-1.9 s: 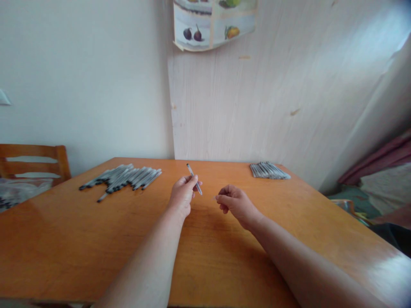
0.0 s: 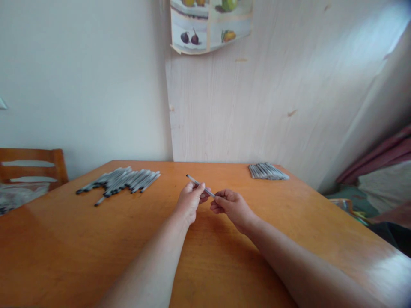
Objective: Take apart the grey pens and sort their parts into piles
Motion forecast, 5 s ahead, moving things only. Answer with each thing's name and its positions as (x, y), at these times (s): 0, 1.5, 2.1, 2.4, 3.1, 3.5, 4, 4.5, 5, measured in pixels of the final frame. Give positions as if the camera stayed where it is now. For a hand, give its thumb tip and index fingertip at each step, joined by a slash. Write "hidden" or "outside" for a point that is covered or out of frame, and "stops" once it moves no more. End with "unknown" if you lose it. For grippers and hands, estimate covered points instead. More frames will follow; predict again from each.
grey pen with black tip: (201, 186) (202, 186) (200, 185) (200, 186) (203, 187) (207, 186) (212, 185) (227, 174) (249, 168)
left hand: (206, 183)/(203, 186) (207, 184)/(203, 186) (203, 182)/(200, 185) (202, 182)/(200, 185) (204, 182)/(203, 188) (197, 180)/(199, 188) (201, 184)/(201, 191) (203, 185)/(202, 192) (205, 184)/(203, 192)
right hand: (215, 197)/(216, 198) (216, 197)/(216, 198) (217, 195)/(217, 194) (217, 196)/(217, 196) (218, 195)/(220, 201) (220, 193)/(222, 199) (224, 192)/(225, 197) (236, 182)/(236, 186) (258, 175)/(257, 180)

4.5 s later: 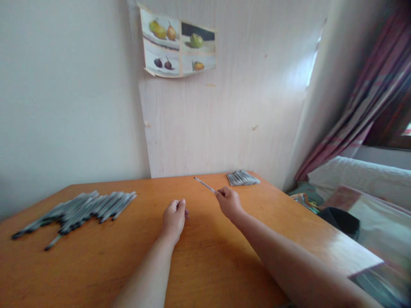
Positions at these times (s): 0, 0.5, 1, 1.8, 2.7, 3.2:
grey pen with black tip: (207, 187) (227, 178) (241, 176) hidden hidden hidden
right hand: (217, 193)/(217, 197) (235, 184)/(235, 188) (246, 179)/(246, 183) (243, 180)/(244, 183) stops

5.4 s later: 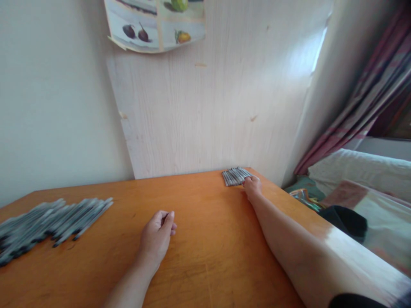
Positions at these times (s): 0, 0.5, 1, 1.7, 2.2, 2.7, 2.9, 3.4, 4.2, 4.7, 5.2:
loose pile of grey pens: (44, 224) (44, 224) (44, 224) (44, 224) (44, 224) (44, 224) (44, 224) (67, 227) (82, 227) (101, 236) (84, 250)
left hand: (176, 213)/(173, 221) (176, 213)/(174, 221) (174, 213)/(173, 221) (174, 214)/(174, 221) (159, 212)/(161, 218) (46, 217)/(53, 219) outside (30, 215)/(12, 220) (77, 217)/(78, 214) (103, 215)/(98, 214) unknown

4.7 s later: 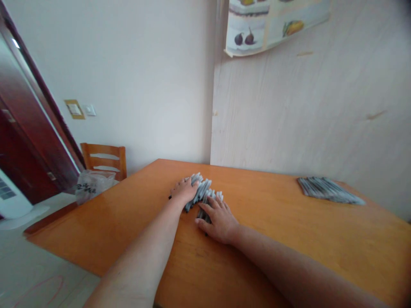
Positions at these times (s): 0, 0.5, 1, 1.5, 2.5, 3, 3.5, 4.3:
right hand: (196, 222)/(199, 205) (209, 224)/(212, 206) (261, 217)/(259, 211) (267, 215)/(264, 213) (266, 215)/(265, 215) (266, 217)/(264, 214) (270, 217)/(266, 213) (277, 202)/(277, 206)

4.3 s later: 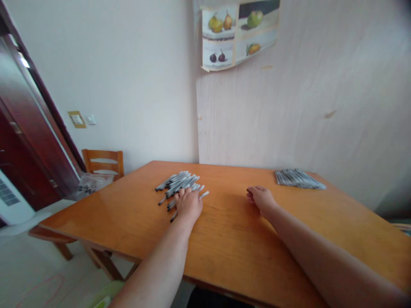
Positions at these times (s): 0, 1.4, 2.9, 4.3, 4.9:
grey pen with black end: (201, 198) (225, 194) (239, 194) stops
clear pen cap: hidden (231, 183) (245, 188) stops
left hand: (199, 198)/(197, 198) (229, 191)/(231, 193) (241, 196)/(242, 200) stops

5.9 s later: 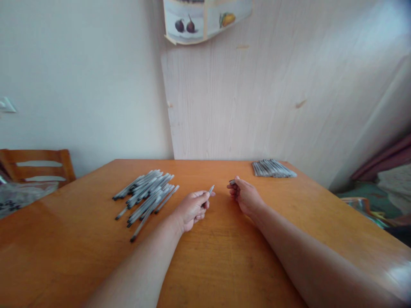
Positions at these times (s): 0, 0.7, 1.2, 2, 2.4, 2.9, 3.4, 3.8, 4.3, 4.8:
grey pen with black end: (208, 197) (195, 193) (194, 195) (194, 195) (193, 194) (197, 191) (199, 186) (198, 185) stops
clear pen cap: (232, 182) hidden hidden hidden (199, 237) stops
left hand: (211, 194)/(214, 197) (198, 188)/(202, 188) (198, 188)/(201, 188) (198, 188)/(202, 188) (196, 189)/(200, 187) (199, 188)/(200, 185) (202, 187)/(203, 186) (202, 186)/(203, 188) stops
right hand: (234, 177)/(231, 184) (198, 232)/(200, 232) (198, 239)/(200, 237) (196, 242)/(195, 242) (203, 211)/(204, 219) (206, 204)/(209, 215) (208, 200)/(209, 209) (209, 198)/(211, 207) (211, 200)/(212, 207) (211, 199)/(212, 203)

